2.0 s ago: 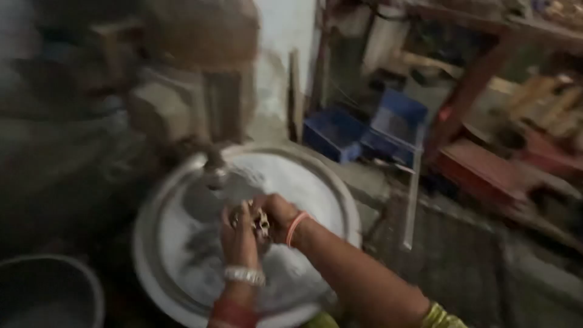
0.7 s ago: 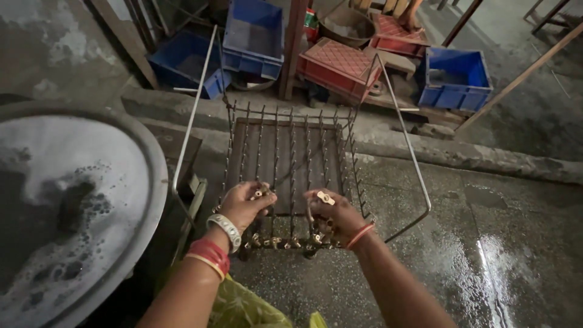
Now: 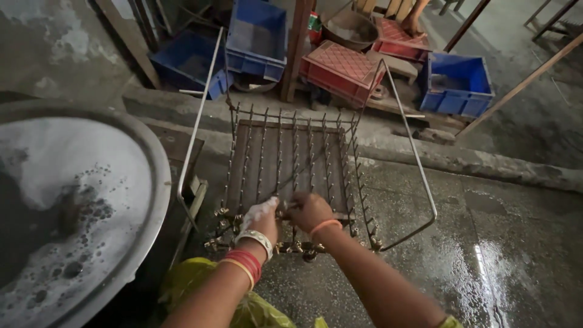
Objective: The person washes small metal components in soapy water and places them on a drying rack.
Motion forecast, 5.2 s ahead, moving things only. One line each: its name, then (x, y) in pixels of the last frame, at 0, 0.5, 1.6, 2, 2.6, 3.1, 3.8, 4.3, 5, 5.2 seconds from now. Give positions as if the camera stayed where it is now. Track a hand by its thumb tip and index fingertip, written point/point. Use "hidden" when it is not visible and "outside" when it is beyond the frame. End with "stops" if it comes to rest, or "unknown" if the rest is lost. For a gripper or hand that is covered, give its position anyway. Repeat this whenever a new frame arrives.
handful of small brass parts: (279, 213) (282, 205) (323, 223) (339, 229) (358, 248) (351, 210) hidden hidden hidden hidden
handful of small brass parts: (292, 206) (342, 216) (364, 221) (353, 238) (383, 282) (400, 215) (377, 210) (385, 198) (368, 199) hidden
left hand: (272, 206)/(274, 202) (292, 211)/(294, 200) (316, 225)/(322, 210) (352, 222)/(346, 218) (353, 242)/(356, 238) (350, 213)/(352, 208) (359, 219)/(354, 219) (332, 189)/(329, 191) (330, 220)/(329, 219) (299, 235)/(301, 234)
right hand: (284, 213)/(291, 203) (342, 207)/(348, 205) (371, 213)/(369, 206) (358, 224)/(351, 210) (393, 278)/(385, 267) (386, 221)/(391, 218) (368, 217)/(374, 212) (385, 197)/(383, 189) (368, 205)/(364, 195) (381, 198)/(373, 189)

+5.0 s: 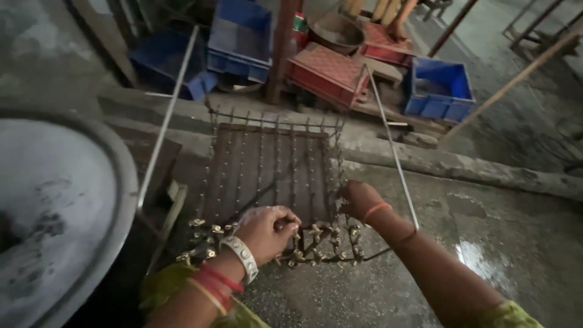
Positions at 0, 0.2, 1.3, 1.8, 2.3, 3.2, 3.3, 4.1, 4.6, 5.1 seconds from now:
left hand: (296, 227)/(296, 225) (260, 245)/(263, 243) outside outside/(1, 239) outside outside outside outside outside outside
right hand: (341, 208)/(337, 198) (354, 201)/(346, 191) (46, 241)/(46, 227) outside outside outside outside outside outside outside

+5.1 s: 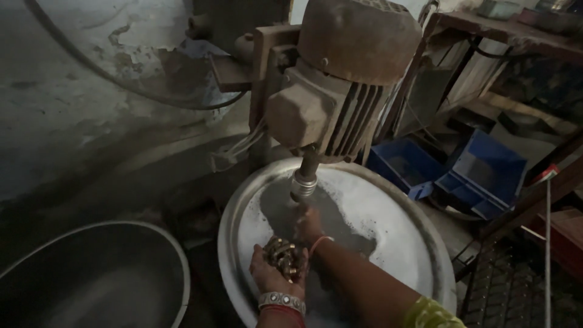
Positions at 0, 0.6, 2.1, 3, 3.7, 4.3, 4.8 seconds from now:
left hand: (255, 247)/(276, 236) (262, 239)/(279, 234) (268, 238)/(281, 236) (275, 235)/(282, 232) (276, 238)/(288, 240) (272, 243)/(289, 241) (281, 238)/(289, 249)
right hand: (295, 213)/(296, 205) (299, 209)/(296, 199) (299, 216)/(301, 210) (297, 224)/(297, 221) (293, 228)/(297, 227) (304, 214)/(304, 215) (311, 202)/(299, 208)

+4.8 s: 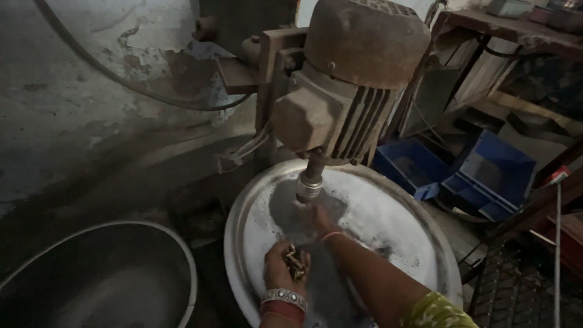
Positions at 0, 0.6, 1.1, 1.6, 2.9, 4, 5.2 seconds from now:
left hand: (282, 239)/(290, 250) (283, 242)/(294, 238) (288, 229)/(290, 231) (275, 241)/(277, 239) (278, 237)/(283, 238) (279, 238)/(286, 245) (286, 237)/(287, 237)
right hand: (313, 203)/(302, 209) (312, 210)/(308, 209) (300, 245)/(289, 230) (299, 223)/(295, 219) (298, 237)/(290, 225) (305, 229)/(302, 227) (298, 212)/(306, 200)

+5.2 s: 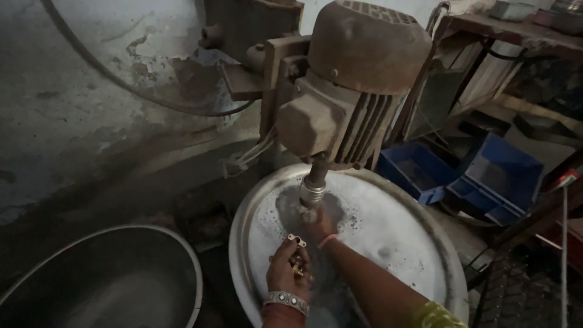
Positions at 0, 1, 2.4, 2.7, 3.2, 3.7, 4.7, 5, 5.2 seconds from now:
handful of small brass parts: (297, 257) (298, 268) (300, 274) (327, 282) (390, 302) outside outside outside outside
left hand: (290, 240)/(291, 240) (286, 241)/(288, 247) (294, 252)/(294, 243) (294, 261)/(288, 250) (306, 259)/(297, 256) outside outside outside outside
right hand: (301, 215)/(310, 203) (310, 222)/(301, 219) (308, 216)/(307, 211) (306, 225)/(303, 215) (310, 225)/(309, 233) outside/(499, 323) outside outside outside

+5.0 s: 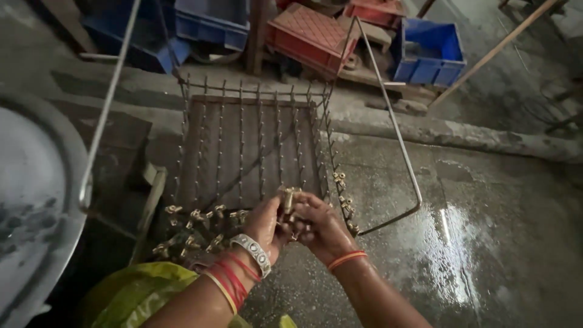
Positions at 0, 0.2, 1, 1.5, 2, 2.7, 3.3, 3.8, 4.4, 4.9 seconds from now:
handful of small brass parts: (290, 208) (293, 205) (282, 196) (304, 171) (297, 183) (261, 184) (251, 184) (242, 183) (226, 182) (240, 188)
few small brass fittings: hidden hidden (319, 193) (332, 175) (332, 179) (310, 179) (279, 189) (277, 189) (289, 180) (300, 172)
left hand: (280, 192)/(293, 199) (297, 202)/(305, 200) (283, 187)/(285, 185) (309, 178)/(306, 169) (300, 183)/(300, 172) (268, 186)/(263, 177) (258, 181)/(257, 190) (240, 169)/(241, 169) (227, 176)/(223, 173) (244, 187)/(241, 182)
right hand: (298, 205)/(289, 197) (309, 203)/(305, 198) (317, 195)/(320, 190) (332, 177)/(334, 169) (327, 172)/(330, 167) (304, 191)/(301, 175) (281, 189)/(284, 183) (279, 192)/(280, 189) (284, 189)/(287, 181) (299, 178)/(303, 160)

